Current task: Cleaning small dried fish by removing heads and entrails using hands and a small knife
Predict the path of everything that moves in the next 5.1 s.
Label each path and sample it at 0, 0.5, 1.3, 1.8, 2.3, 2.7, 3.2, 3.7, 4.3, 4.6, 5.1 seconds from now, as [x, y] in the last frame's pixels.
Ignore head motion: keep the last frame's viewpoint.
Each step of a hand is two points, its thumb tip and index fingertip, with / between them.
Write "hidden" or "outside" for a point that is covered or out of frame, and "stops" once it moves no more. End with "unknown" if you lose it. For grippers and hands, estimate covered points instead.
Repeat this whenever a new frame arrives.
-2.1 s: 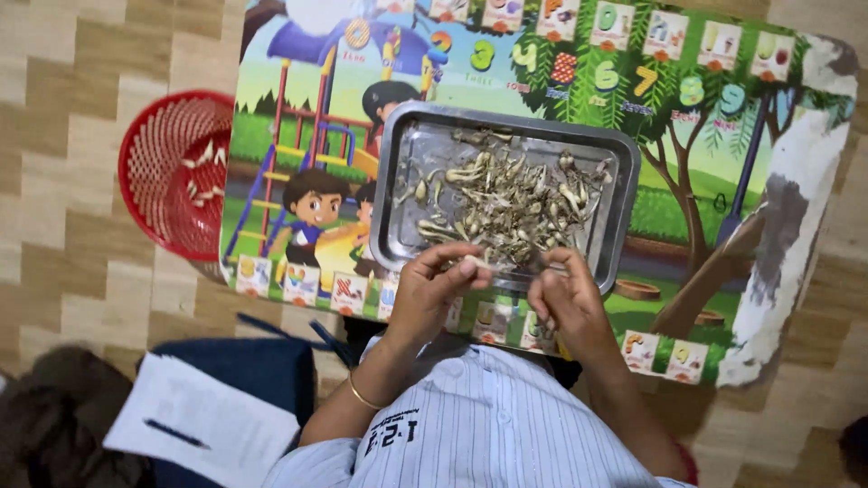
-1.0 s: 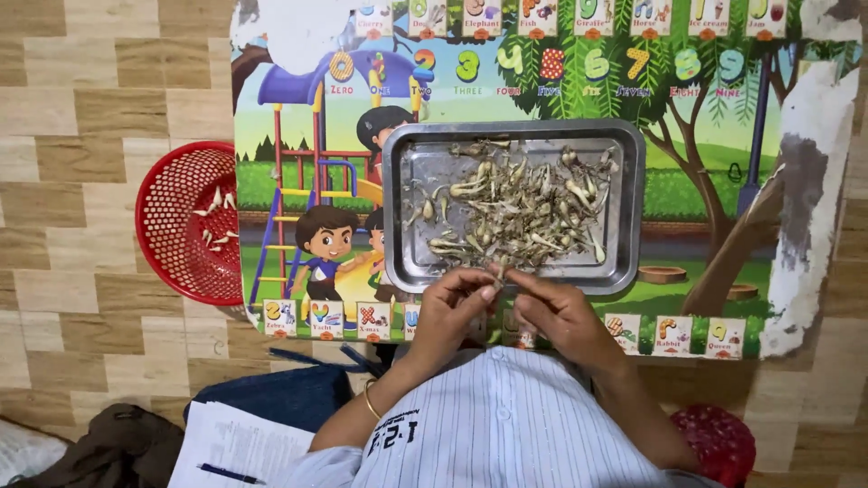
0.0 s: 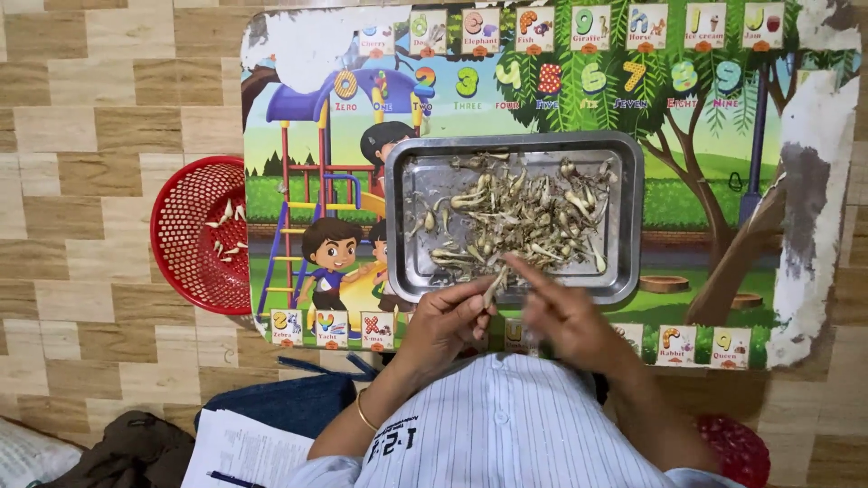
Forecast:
small yellow-handled knife: [522, 296] [521, 284] [514, 279] [519, 298] [499, 309] [518, 311] [497, 317] [492, 311] [487, 296] [509, 296] [482, 293]
small pale tapered fish piece: [494, 287] [488, 294] [489, 299] [490, 298] [489, 294] [492, 290] [482, 298] [479, 300] [484, 302] [482, 290] [485, 298]
left hand: [480, 300]/[490, 278] [490, 311]/[494, 282] [491, 322]/[488, 281] [488, 317]/[496, 281] [475, 303]/[494, 279] [486, 314]/[495, 283] [486, 320]/[485, 283] [485, 320]/[485, 279] [490, 318]/[490, 311] [492, 308]/[482, 275] [489, 315]/[485, 291]
right hand: [525, 309]/[512, 252] [542, 298]/[520, 261] [540, 307]/[523, 255] [537, 301]/[513, 279] [517, 323]/[506, 256] [523, 312]/[520, 251] [510, 335]/[489, 302] [505, 332]/[486, 291] [506, 323]/[490, 279] [531, 300]/[513, 264] [506, 315]/[487, 281]

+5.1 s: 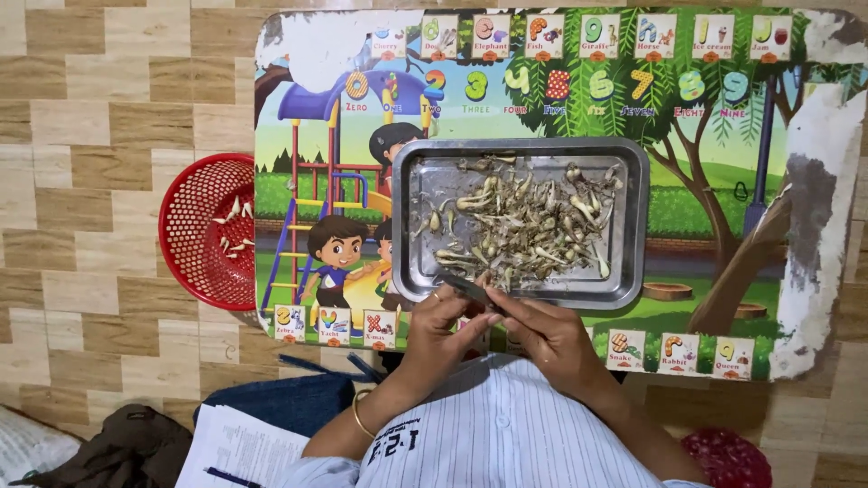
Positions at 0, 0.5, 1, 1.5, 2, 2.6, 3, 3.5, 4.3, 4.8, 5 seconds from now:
small yellow-handled knife: [486, 298] [512, 314] [530, 303] [487, 298] [505, 302] [505, 297] [493, 304] [506, 307] [497, 298] stops
small pale tapered fish piece: [488, 304] [487, 289] [484, 285] [482, 293] [489, 292] [486, 296] [478, 292] [490, 300] [485, 267] [479, 265] [481, 261]
left hand: [492, 320]/[488, 297] [484, 306]/[482, 273] [481, 302]/[479, 274] [489, 316]/[484, 263] [486, 310]/[491, 271] [475, 294]/[480, 279] [471, 300]/[482, 283] [479, 301]/[485, 276] [473, 299]/[474, 277] [468, 292]/[474, 266] [468, 290]/[472, 264]
right hand: [508, 321]/[491, 287] [523, 308]/[500, 283] [530, 297]/[526, 279] [501, 324]/[488, 286] [515, 312]/[494, 279] [518, 309]/[491, 280] [503, 325]/[486, 277] [513, 314]/[491, 283] [503, 316]/[516, 254] [504, 304]/[498, 254] [494, 306]/[499, 251]

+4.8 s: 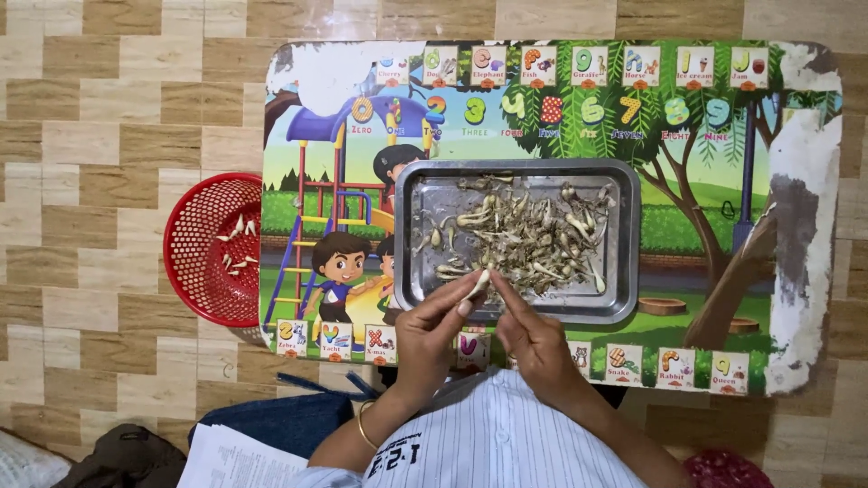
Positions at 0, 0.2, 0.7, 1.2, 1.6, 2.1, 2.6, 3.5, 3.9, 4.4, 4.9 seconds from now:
small yellow-handled knife: [499, 312] [493, 311] [537, 276] [504, 300] [528, 301] [533, 285] [507, 298] [491, 298] [517, 298] [484, 296] [543, 259]
left hand: [469, 308]/[475, 283] [469, 305]/[473, 281] [466, 299]/[465, 290] [464, 298]/[462, 302] [460, 296]/[458, 302] [459, 297]/[451, 305] [464, 305]/[459, 304] [461, 298]/[450, 309] [462, 298]/[454, 307] [466, 302]/[458, 300] [443, 287]/[441, 299]
right hand: [503, 320]/[497, 274] [494, 323]/[498, 270] [539, 281]/[540, 240] [509, 312]/[495, 271] [531, 299]/[512, 266] [534, 289]/[521, 254] [514, 310]/[502, 268] [504, 323]/[490, 274] [520, 315]/[509, 265] [493, 321]/[496, 262] [550, 278]/[543, 261]

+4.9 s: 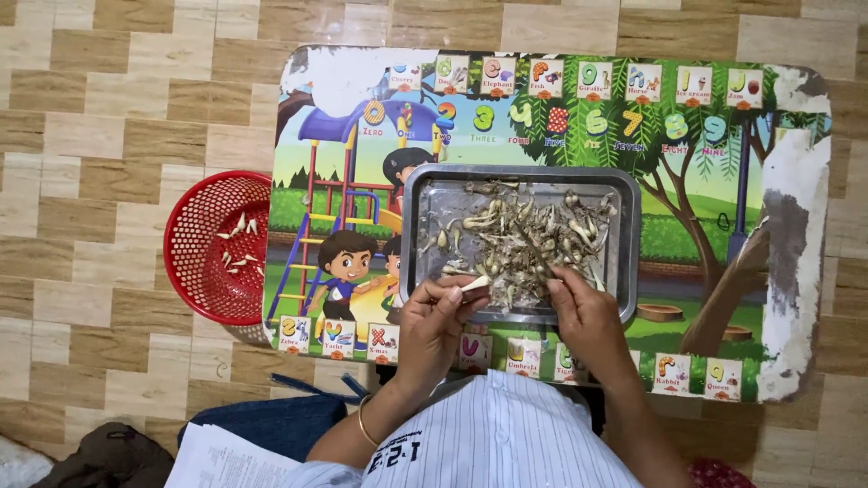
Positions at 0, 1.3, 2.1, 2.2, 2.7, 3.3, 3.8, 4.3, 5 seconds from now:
small yellow-handled knife: [545, 268] [539, 297] [523, 300] [549, 286] [536, 292] [520, 301] [521, 303] [557, 260] [485, 353]
small pale tapered fish piece: [476, 283] [480, 298] [498, 295] [499, 289] [501, 288] [498, 296] [495, 287] [467, 302] hidden
left hand: [453, 288]/[450, 300] [479, 293]/[480, 270] [488, 304]/[491, 290] [490, 303]/[493, 287] [491, 306]/[498, 285] [491, 302]/[501, 288] [495, 297]/[494, 281] [464, 315]/[465, 294] [455, 364]/[457, 338]
right hand: [552, 285]/[545, 270] [541, 311]/[533, 266] [530, 311]/[508, 274] [547, 288]/[533, 257] [530, 294]/[522, 272] [527, 317]/[515, 277] [529, 312]/[509, 271] [564, 276]/[579, 256] [515, 381]/[510, 370]

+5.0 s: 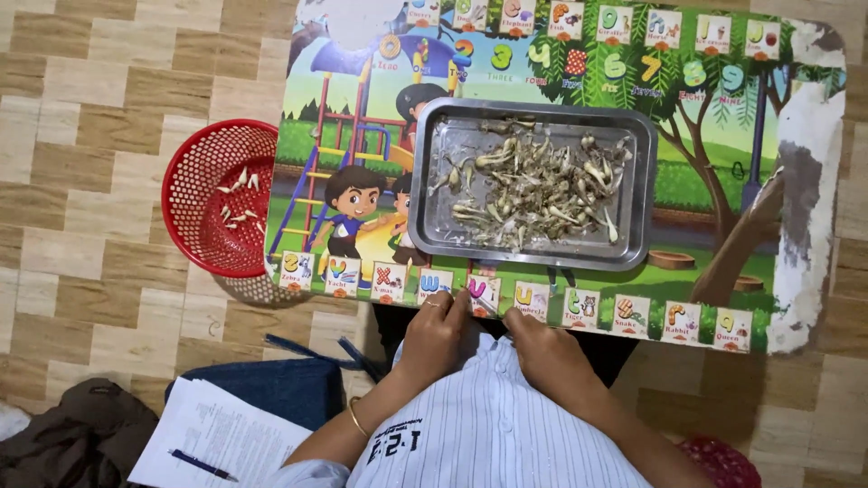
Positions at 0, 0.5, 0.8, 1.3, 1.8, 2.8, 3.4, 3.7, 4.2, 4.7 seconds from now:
small yellow-handled knife: [491, 309] [480, 307] [479, 307] [494, 317] [539, 325] [507, 299] [596, 232] [586, 219] [590, 222] [540, 218]
small pale tapered fish piece: hidden hidden hidden hidden hidden hidden [468, 200] [491, 196] [542, 200] [542, 199]
left hand: [461, 318]/[466, 289] [461, 322]/[465, 296] [459, 323]/[463, 297] [214, 205]/[204, 201] [361, 242]/[371, 227] [482, 305]/[484, 276] [460, 218]/[459, 217] [504, 202]/[490, 213] [539, 208]/[546, 190] [534, 211]/[540, 205]
right hand: [520, 337]/[516, 326] [514, 338]/[502, 319] [515, 341]/[500, 318] [505, 327]/[510, 320] [548, 342]/[552, 326] [524, 321]/[525, 323] [581, 248]/[586, 247] [573, 225]/[574, 227] [585, 221]/[576, 189] [558, 241]/[556, 190]

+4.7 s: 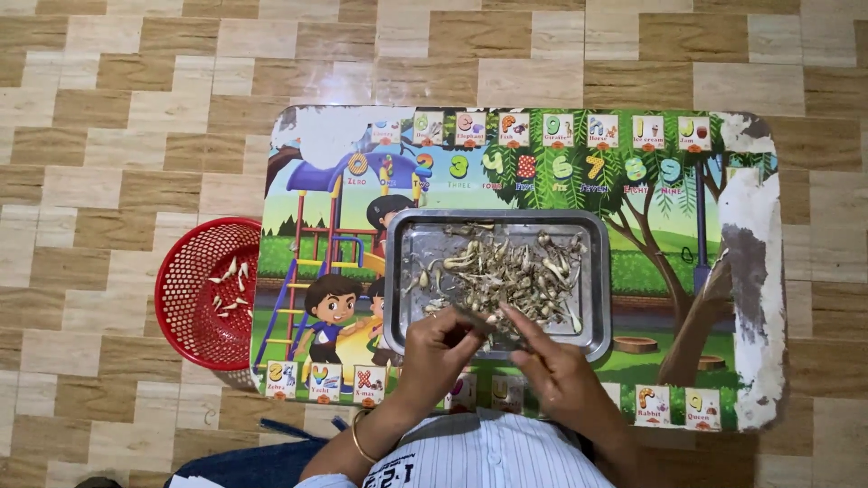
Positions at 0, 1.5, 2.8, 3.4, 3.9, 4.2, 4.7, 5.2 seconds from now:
small yellow-handled knife: [494, 333] [506, 349] [490, 351] [485, 355] [526, 341] [496, 340] [501, 348] [528, 338]
small pale tapered fish piece: [491, 320] [484, 332] [486, 344] [478, 347] [485, 332] [482, 335] [484, 340] [480, 328]
left hand: [485, 331]/[490, 326] [478, 340]/[489, 335] [479, 359]/[483, 352] [479, 363]/[483, 360] [481, 339]/[490, 333] [476, 342]/[476, 333] [477, 344]/[482, 338] [471, 331]/[483, 329]
right hand: [511, 356]/[506, 305] [515, 356]/[494, 321] [516, 383]/[496, 342] [514, 380]/[500, 352] [534, 335]/[525, 334] [508, 367]/[494, 323] [512, 370]/[491, 328] [528, 335]/[519, 318]

